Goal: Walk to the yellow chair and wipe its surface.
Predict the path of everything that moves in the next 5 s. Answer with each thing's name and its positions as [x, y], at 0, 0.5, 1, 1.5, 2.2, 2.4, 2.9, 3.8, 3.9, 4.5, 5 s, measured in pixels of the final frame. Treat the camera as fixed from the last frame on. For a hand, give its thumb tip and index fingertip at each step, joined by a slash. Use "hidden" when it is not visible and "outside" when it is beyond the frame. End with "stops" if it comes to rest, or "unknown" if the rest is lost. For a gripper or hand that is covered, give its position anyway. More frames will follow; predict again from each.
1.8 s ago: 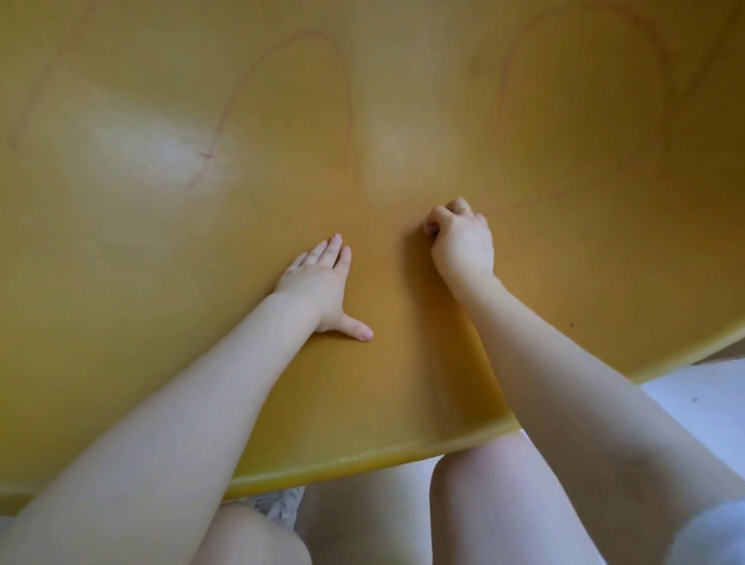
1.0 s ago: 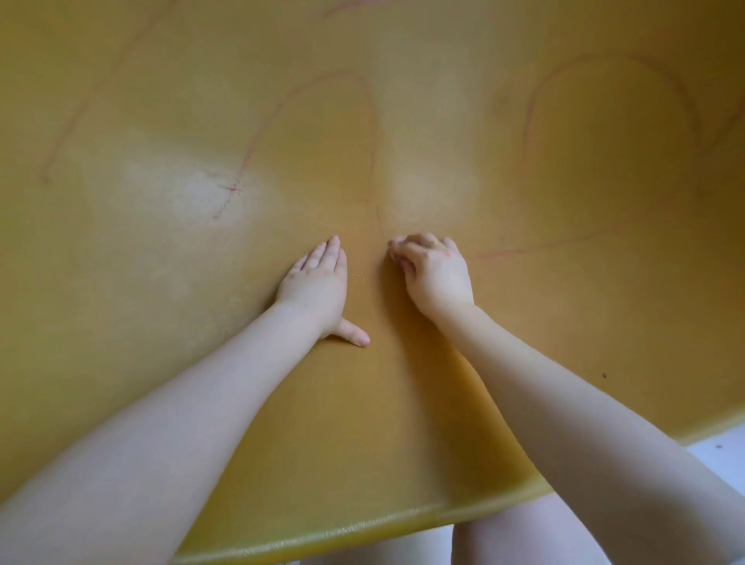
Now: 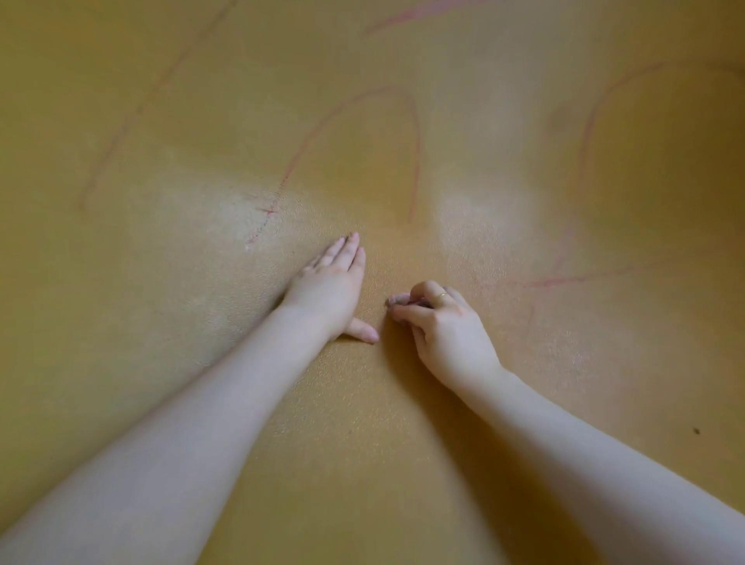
crumpled pink-stained wipe: [395, 309] [392, 269] [485, 232] [461, 348] [492, 342] [512, 253] [483, 357] [545, 261] [550, 245] [538, 361] [507, 435]
left hand: [382, 333]/[363, 236] [385, 335]/[362, 236] [422, 347]/[392, 247] [446, 361]/[436, 281] [457, 371]/[442, 281] [455, 370]/[443, 281] [458, 370]/[445, 280] [456, 369]/[444, 280] [455, 370]/[443, 281] [458, 365]/[436, 280] [492, 489]/[435, 367]
right hand: [415, 313]/[395, 314] [410, 276]/[394, 275] [494, 228]/[486, 235] [470, 347]/[467, 361] [494, 346]/[492, 351] [522, 246]/[514, 256] [489, 364]/[484, 366] [557, 259]/[541, 264] [567, 249]/[547, 248] [556, 356]/[533, 359] [530, 445]/[514, 453]

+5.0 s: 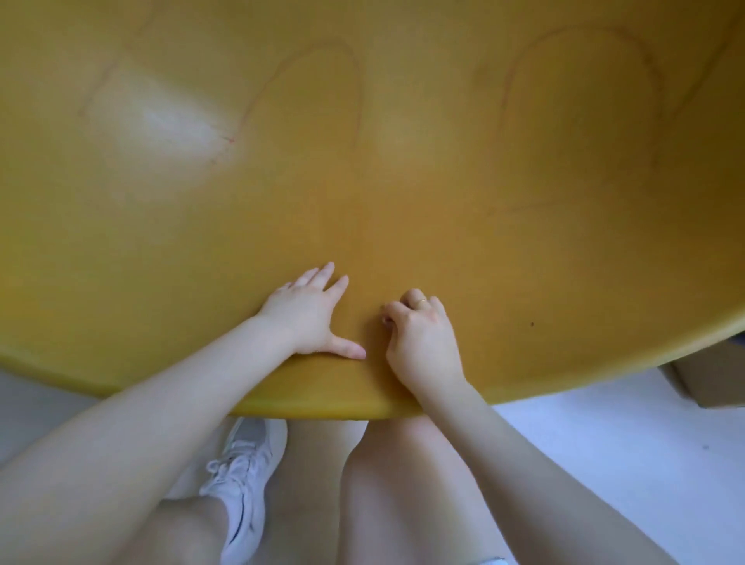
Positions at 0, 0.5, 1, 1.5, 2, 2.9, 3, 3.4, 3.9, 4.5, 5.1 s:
crumpled pink-stained wipe: [388, 317] [535, 290] [457, 330] [534, 314] [504, 309] [496, 290] [502, 293] [539, 259] [510, 249] [525, 257] [629, 242]
left hand: [367, 351]/[347, 269] [416, 379]/[401, 286] [417, 373]/[403, 284] [423, 366]/[406, 280] [497, 289]/[503, 276] [513, 263]/[507, 263] [518, 259]/[508, 261] [515, 245]/[519, 232] [480, 214]/[487, 221] [498, 239]/[491, 241] [499, 315]/[497, 254]
right hand: [402, 323]/[393, 332] [546, 284]/[525, 285] [471, 352]/[457, 350] [550, 320]/[530, 317] [505, 285]/[502, 288] [511, 269]/[506, 261] [515, 270]/[514, 268] [556, 237]/[547, 235] [537, 228]/[522, 234] [554, 253]/[575, 230] [637, 229]/[634, 243]

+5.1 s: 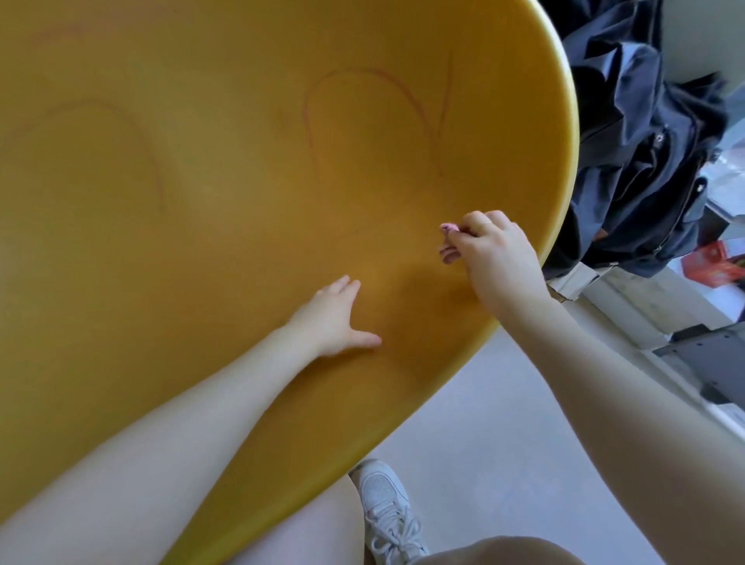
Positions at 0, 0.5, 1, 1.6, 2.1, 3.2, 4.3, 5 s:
crumpled pink-stained wipe: [451, 242] [397, 321] [372, 326] [390, 285] [370, 242] [284, 272] [343, 212] [411, 198]
left hand: [382, 335]/[358, 279] [370, 360]/[364, 274] [353, 364]/[342, 277] [319, 369]/[293, 273] [307, 370]/[296, 270] [279, 309]/[247, 222] [307, 302]/[264, 220] [372, 271]/[334, 194]
right hand: [453, 232]/[453, 241] [398, 337]/[403, 351] [373, 337]/[357, 332] [388, 295]/[376, 292] [370, 251]/[371, 252] [297, 288]/[280, 290] [345, 221]/[342, 227] [414, 209]/[410, 217]

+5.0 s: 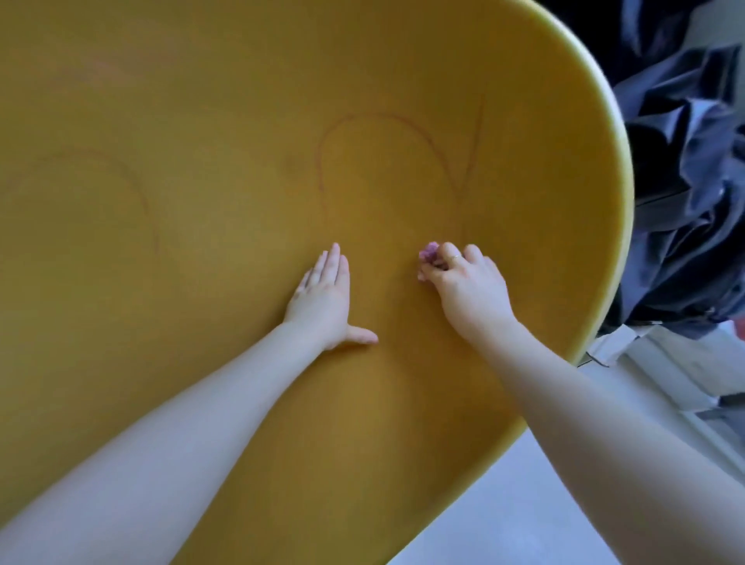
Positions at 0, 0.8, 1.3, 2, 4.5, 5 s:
crumpled pink-stained wipe: [428, 259] [455, 206] [403, 272] [400, 265] hidden [488, 256]
left hand: [381, 338]/[343, 248] [384, 335]/[370, 234] [383, 337]/[369, 236] [385, 332]/[370, 237] [462, 237]/[417, 154] [452, 247]/[419, 162]
right hand: [432, 273]/[427, 277] [457, 220]/[455, 220] [408, 298]/[394, 286] [408, 279]/[404, 278] unknown

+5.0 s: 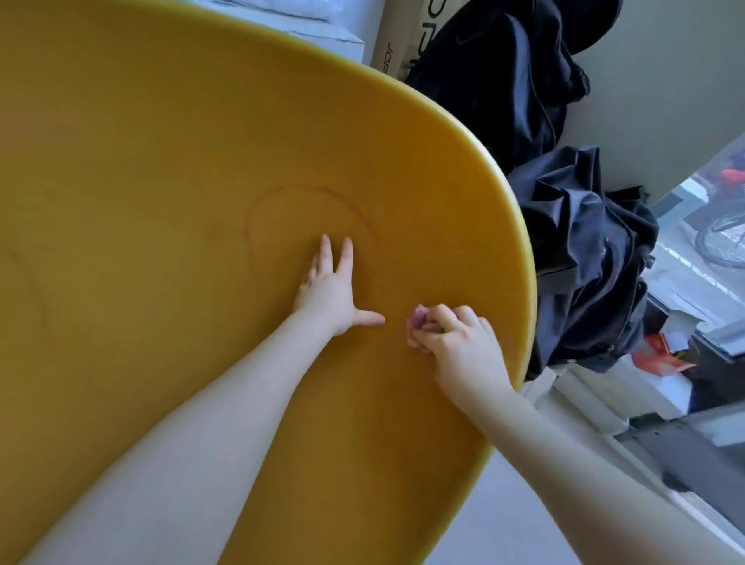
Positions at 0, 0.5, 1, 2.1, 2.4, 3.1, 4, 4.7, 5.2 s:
crumpled pink-stained wipe: [418, 325] [419, 258] [367, 331] [327, 299] [280, 367] [226, 373] [255, 214] [238, 190] [232, 279]
left hand: [385, 315]/[348, 233] [345, 379]/[309, 278] [340, 378]/[309, 277] [331, 370]/[293, 278] [237, 433]/[190, 322] [231, 435]/[166, 343] [211, 363]/[176, 284] [212, 318]/[169, 212] [211, 319]/[171, 213]
right hand: [430, 339]/[412, 343] [428, 268]/[423, 268] [378, 345]/[371, 331] [341, 325]/[329, 316] [299, 371]/[279, 373] [245, 382]/[229, 384] [276, 230]/[255, 220] [240, 187]/[242, 188] [241, 281]/[233, 286]

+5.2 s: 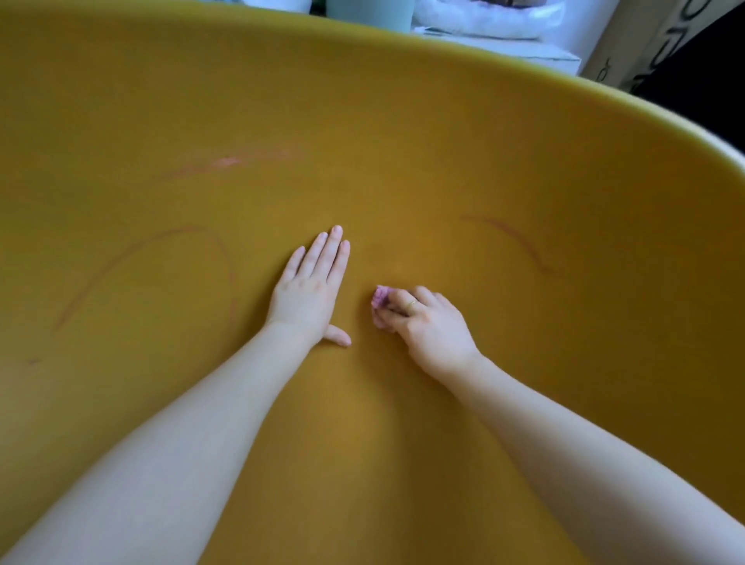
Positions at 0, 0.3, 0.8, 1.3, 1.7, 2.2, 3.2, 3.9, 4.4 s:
crumpled pink-stained wipe: [381, 304] [470, 161] [418, 269] [431, 285] [504, 188] [480, 269] [543, 231] [465, 268] [402, 383]
left hand: [353, 338]/[343, 232] [384, 320]/[386, 214] [400, 320]/[390, 216] [407, 319]/[405, 220] [407, 318]/[403, 222] [424, 349]/[417, 259] [439, 384]/[411, 284] [358, 403]/[333, 294] [359, 405]/[330, 294]
right hand: [389, 309]/[379, 311] [484, 147]/[475, 169] [431, 275]/[425, 271] [446, 293]/[435, 287] [526, 192]/[510, 189] [496, 282]/[482, 272] [567, 258]/[545, 233] [483, 303]/[455, 278] [430, 407]/[399, 393]

